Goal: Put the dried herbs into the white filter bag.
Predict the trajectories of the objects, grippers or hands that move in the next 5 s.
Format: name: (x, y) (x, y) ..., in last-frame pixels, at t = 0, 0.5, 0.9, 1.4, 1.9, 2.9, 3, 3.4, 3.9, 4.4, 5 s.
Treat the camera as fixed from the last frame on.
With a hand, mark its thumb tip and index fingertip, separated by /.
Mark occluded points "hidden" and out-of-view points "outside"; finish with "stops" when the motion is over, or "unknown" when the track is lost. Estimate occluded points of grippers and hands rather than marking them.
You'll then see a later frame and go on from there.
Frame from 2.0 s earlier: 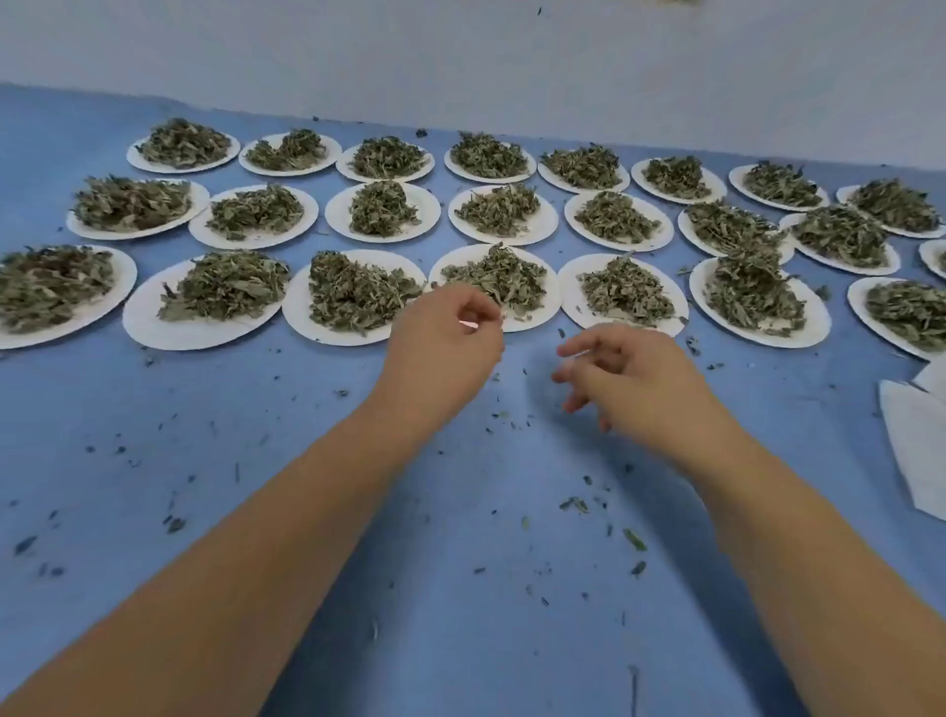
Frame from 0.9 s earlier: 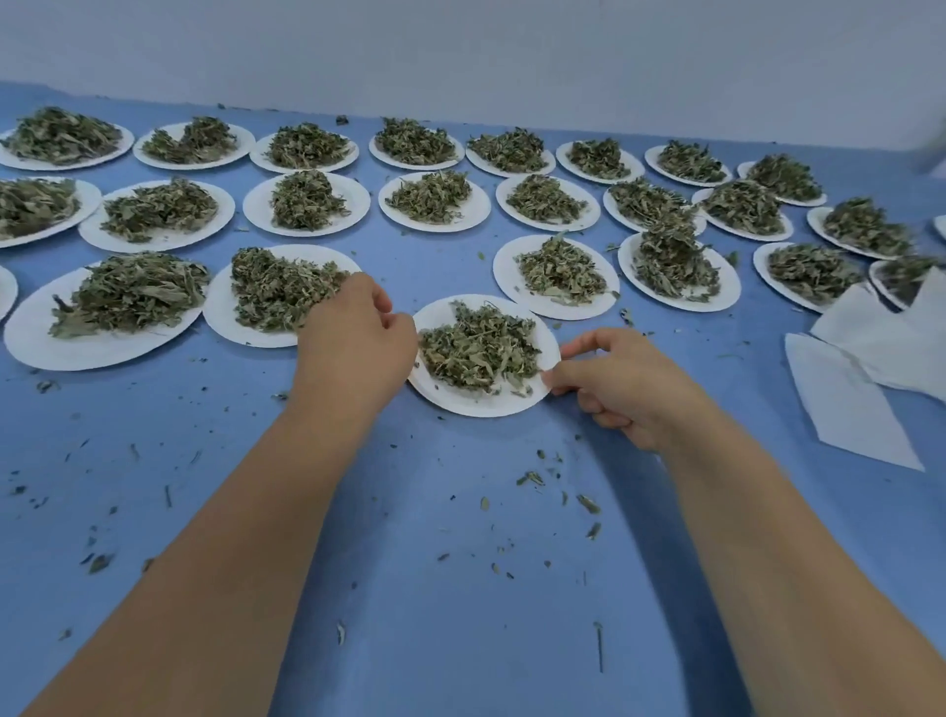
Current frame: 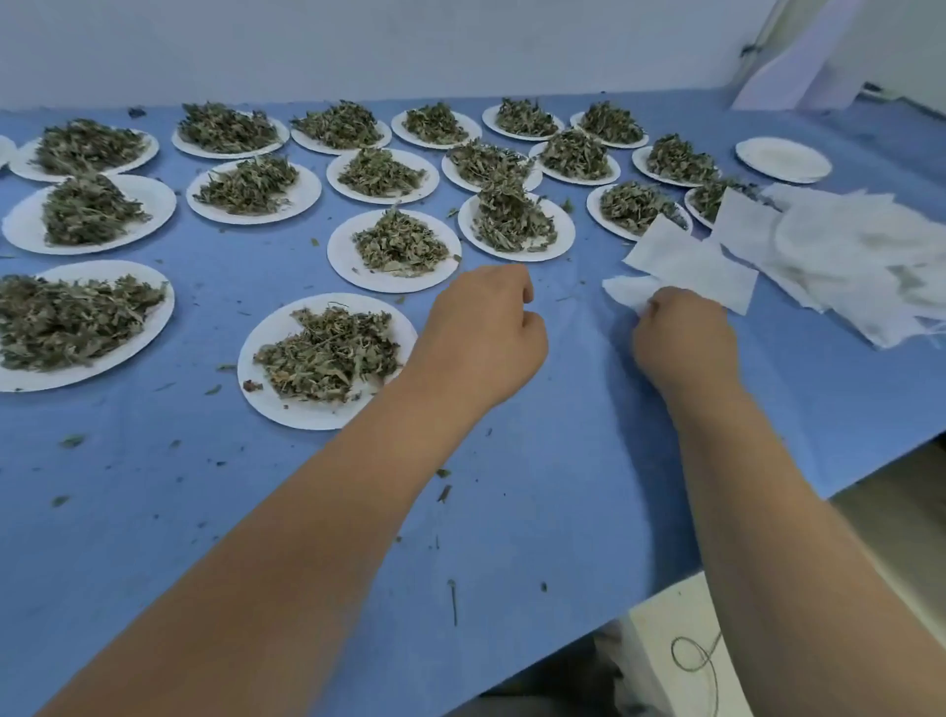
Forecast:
white filter bag: (636, 294) (392, 214) (183, 230) (170, 266) (209, 307) (221, 322) (229, 310) (237, 323) (251, 336) (290, 326) (288, 315)
bunch of dried herbs: (328, 355) (328, 355) (328, 355) (328, 355) (328, 355) (294, 354) (301, 347) (302, 349) (271, 346) (295, 346) (304, 348)
left hand: (515, 306)/(523, 295) (421, 207)/(432, 207) (198, 219)/(220, 217) (207, 281)/(158, 272) (237, 328)/(220, 284) (201, 365)/(200, 302) (208, 356)/(201, 308) (225, 362)/(219, 270) (265, 342)/(258, 291) (282, 336)/(258, 325) (289, 333)/(286, 306)
right hand: (661, 322)/(660, 333) (435, 298)/(412, 271) (252, 249)/(204, 207) (206, 293)/(192, 292) (163, 362)/(244, 371) (314, 358)/(290, 328) (323, 339)/(301, 316) (323, 351)/(292, 316) (272, 339)/(289, 314) (305, 321)/(296, 296) (333, 337)/(289, 338)

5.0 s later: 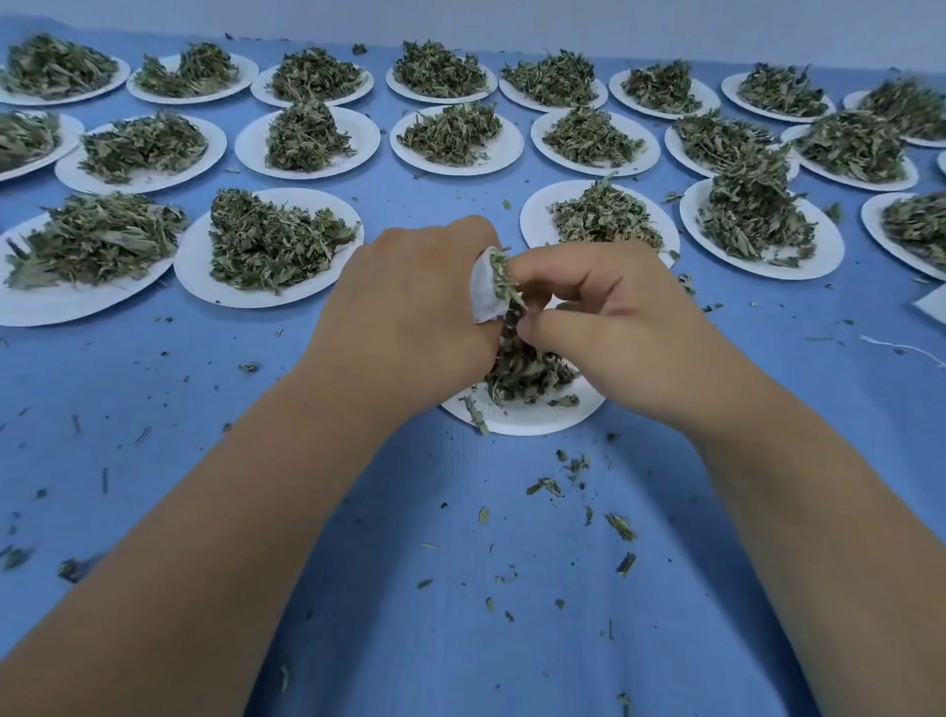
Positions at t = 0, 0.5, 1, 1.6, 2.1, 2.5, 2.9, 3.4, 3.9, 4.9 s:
white filter bag: (486, 287) (473, 290) (465, 293) (472, 290) (450, 306) (433, 297) (425, 283) (373, 241) (415, 253) (478, 315)
bunch of dried herbs: (520, 340) (503, 353) (470, 385) (470, 385) (470, 385) (470, 385) (470, 385) (462, 357) (475, 352) (515, 302)
left hand: (483, 309)/(482, 275) (475, 305)/(491, 263) (464, 315)/(488, 235) (495, 319)/(525, 161) (461, 332)/(477, 292) (450, 316)/(464, 283) (455, 296)/(457, 257) (403, 238)/(377, 197) (428, 277)/(407, 247) (466, 329)/(464, 291)
right hand: (531, 325)/(487, 316) (498, 295)/(492, 277) (528, 291)/(491, 272) (489, 311)/(465, 301) (461, 348)/(477, 358) (460, 344)/(467, 352) (491, 327)/(436, 329) (428, 391)/(439, 302) (451, 365)/(456, 332) (477, 321)/(492, 283)

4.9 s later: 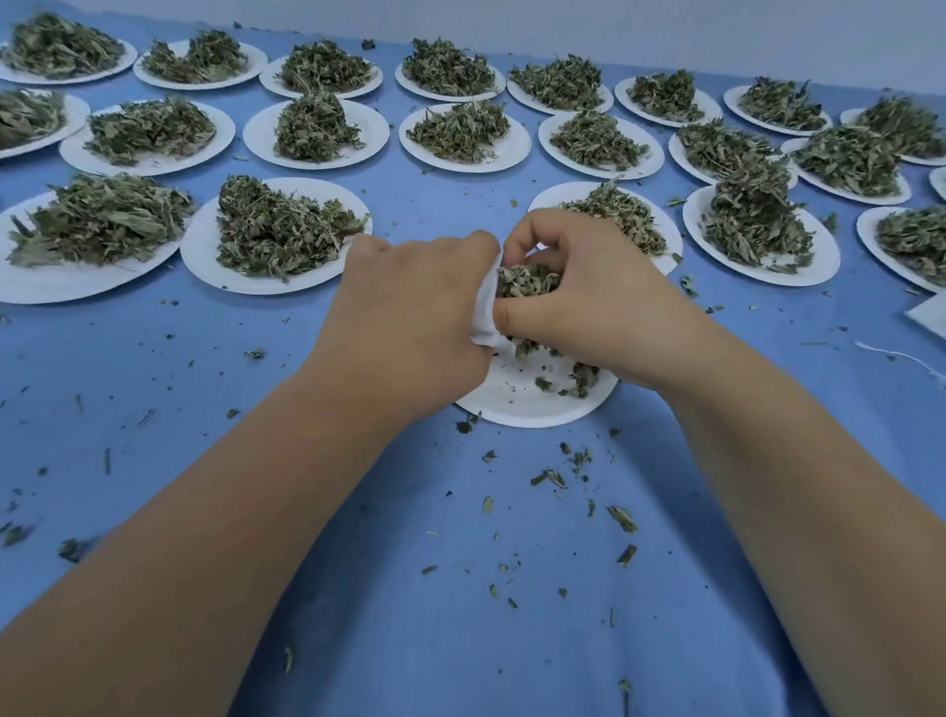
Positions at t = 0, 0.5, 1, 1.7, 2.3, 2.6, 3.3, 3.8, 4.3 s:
white filter bag: (486, 308) (479, 301) (490, 312) (470, 302) (503, 321) (381, 317) (491, 254) (504, 266) (531, 266)
bunch of dried herbs: (529, 293) (539, 318) (535, 309) (498, 283) (520, 311) (528, 295) (550, 252) (519, 276) (554, 281)
left hand: (474, 322)/(474, 283) (454, 311)/(476, 240) (480, 310)/(501, 243) (486, 302)/(493, 190) (503, 328)/(527, 187) (527, 349)/(607, 212) (520, 246)/(495, 177) (483, 260)/(493, 251) (514, 275)/(497, 282)
right hand: (487, 313)/(502, 276) (503, 299)/(486, 269) (501, 309)/(491, 306) (501, 299)/(479, 289) (516, 315)/(521, 267) (509, 313)/(487, 299) (529, 262)/(538, 237) (516, 280)/(532, 267) (544, 285)/(553, 262)

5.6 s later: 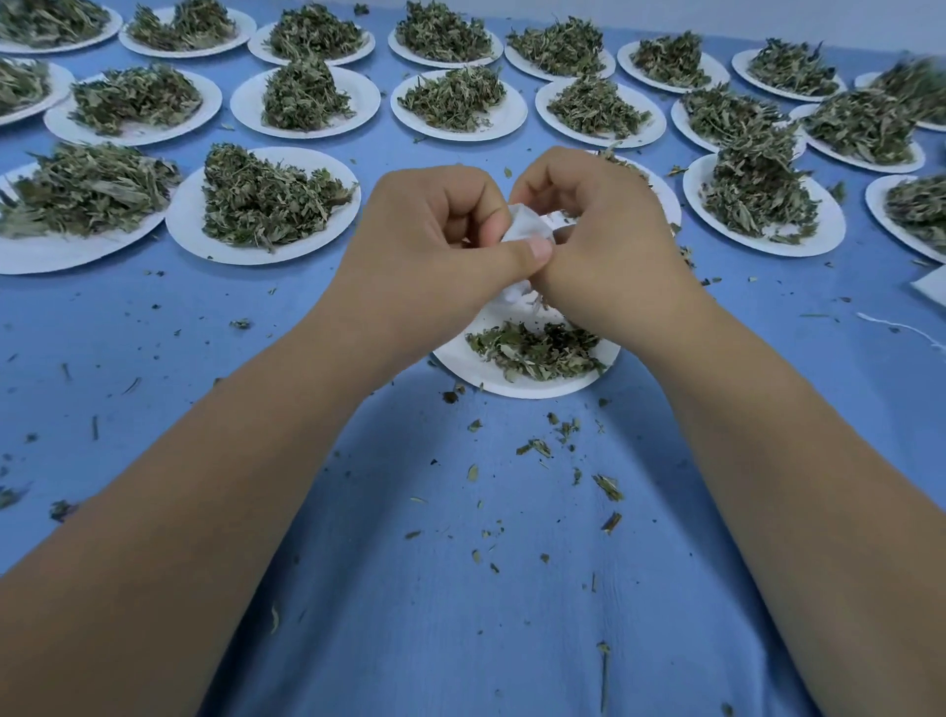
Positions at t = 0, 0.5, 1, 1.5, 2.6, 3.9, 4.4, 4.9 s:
white filter bag: (525, 237) (499, 229) (488, 235) (465, 226) (448, 221) (412, 238) (428, 219) (441, 201)
bunch of dried herbs: hidden (496, 260) (513, 214) (476, 200) (486, 231) (453, 196) (479, 153) (483, 136)
left hand: (536, 249)/(478, 270) (457, 251)/(438, 250) (489, 305)/(506, 146) (469, 246)/(450, 229) (464, 260)/(493, 201) (400, 252)/(459, 156) (403, 215)/(444, 97) (412, 175)/(442, 119)
right hand: (517, 249)/(507, 219) (502, 241)/(517, 238) (519, 217)/(543, 206) (516, 181)/(501, 230) (524, 229)/(532, 202) (467, 201)/(458, 187) (475, 156)/(499, 198) (484, 157)/(508, 202)

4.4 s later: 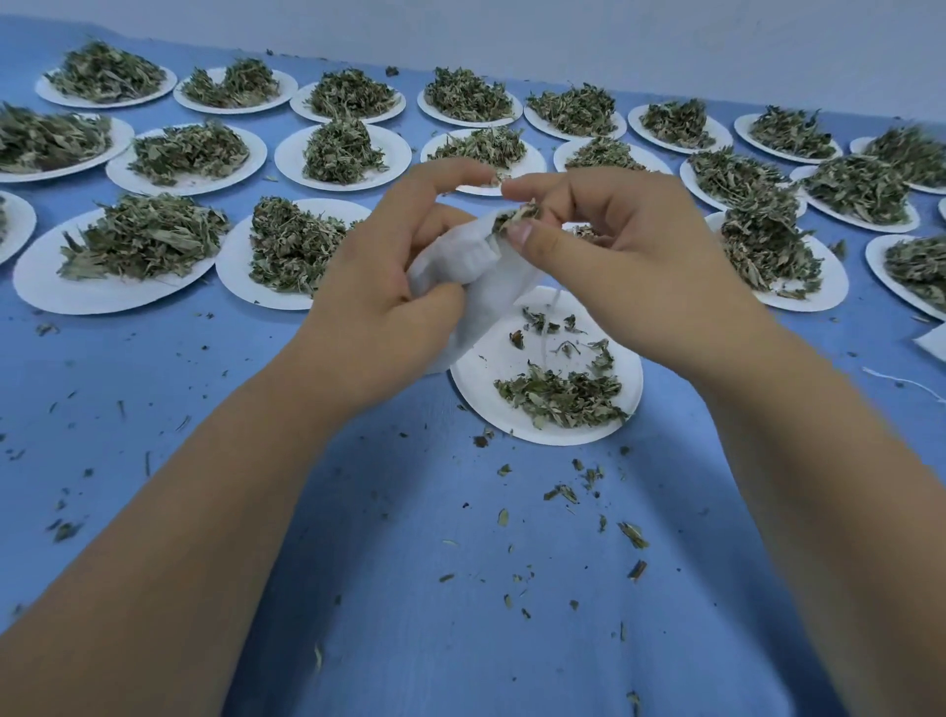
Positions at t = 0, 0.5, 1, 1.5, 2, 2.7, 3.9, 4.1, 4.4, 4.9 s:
white filter bag: (470, 281) (482, 266) (481, 280) (471, 290) (470, 289) (480, 292) (392, 296) (381, 290) (321, 250) (472, 289)
bunch of dried herbs: (516, 222) (520, 209) (523, 225) (560, 393) (560, 393) (560, 393) (560, 393) (560, 393) (560, 393) (528, 393)
left hand: (447, 276)/(489, 178) (458, 243)/(487, 196) (444, 260)/(460, 244) (463, 261)/(478, 245) (476, 243)/(497, 189) (484, 248)/(484, 181) (445, 297)/(448, 275) (427, 297)/(421, 272) (366, 234)/(367, 208) (464, 317)/(480, 255)
right hand: (516, 229)/(534, 263) (524, 231)/(542, 267) (516, 246)/(545, 287) (514, 271)/(514, 266) (497, 246)/(490, 278) (539, 238)/(522, 268) (541, 248)/(523, 234) (578, 247)/(565, 237) (608, 264)/(593, 255) (487, 402)/(495, 329)

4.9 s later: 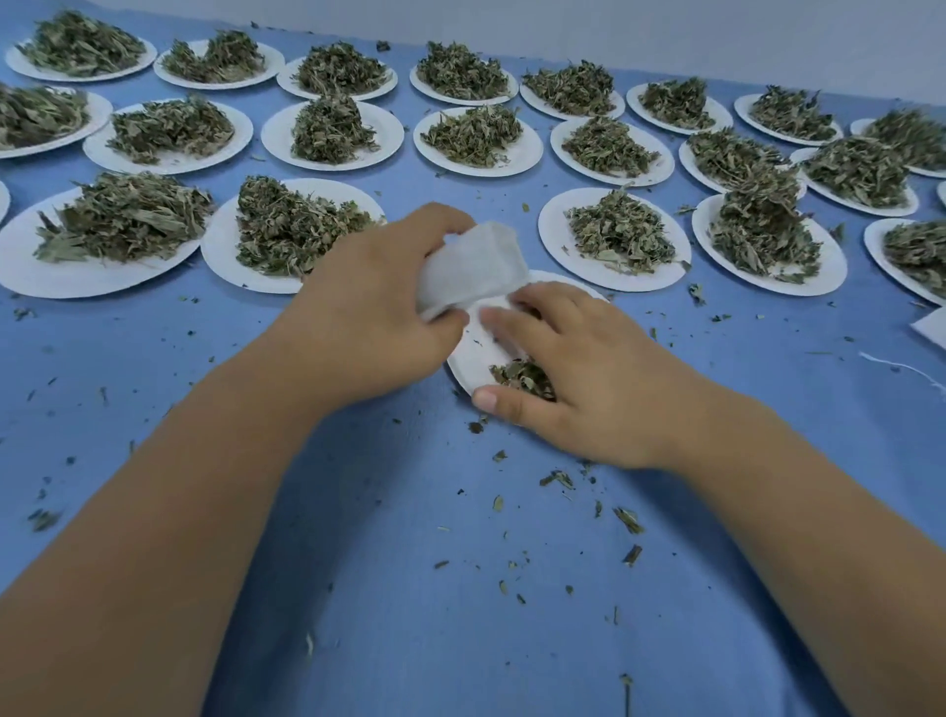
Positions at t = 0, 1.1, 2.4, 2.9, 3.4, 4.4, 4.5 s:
white filter bag: (467, 272) (456, 251) (446, 246) (426, 232) (421, 240) (421, 252) (421, 254)
bunch of dried herbs: (525, 378) (535, 401) (509, 144) (450, 154) (409, 147) (440, 191) (443, 196)
left hand: (459, 301)/(475, 237) (460, 288)/(432, 240) (480, 263)/(440, 214) (471, 241)/(435, 158) (482, 250)/(451, 137) (476, 246)/(427, 118) (487, 245)/(433, 122)
right hand: (483, 389)/(490, 314) (492, 405)/(522, 394) (546, 62)/(522, 95) (479, 62)/(447, 106) (448, 53)/(451, 151) unknown

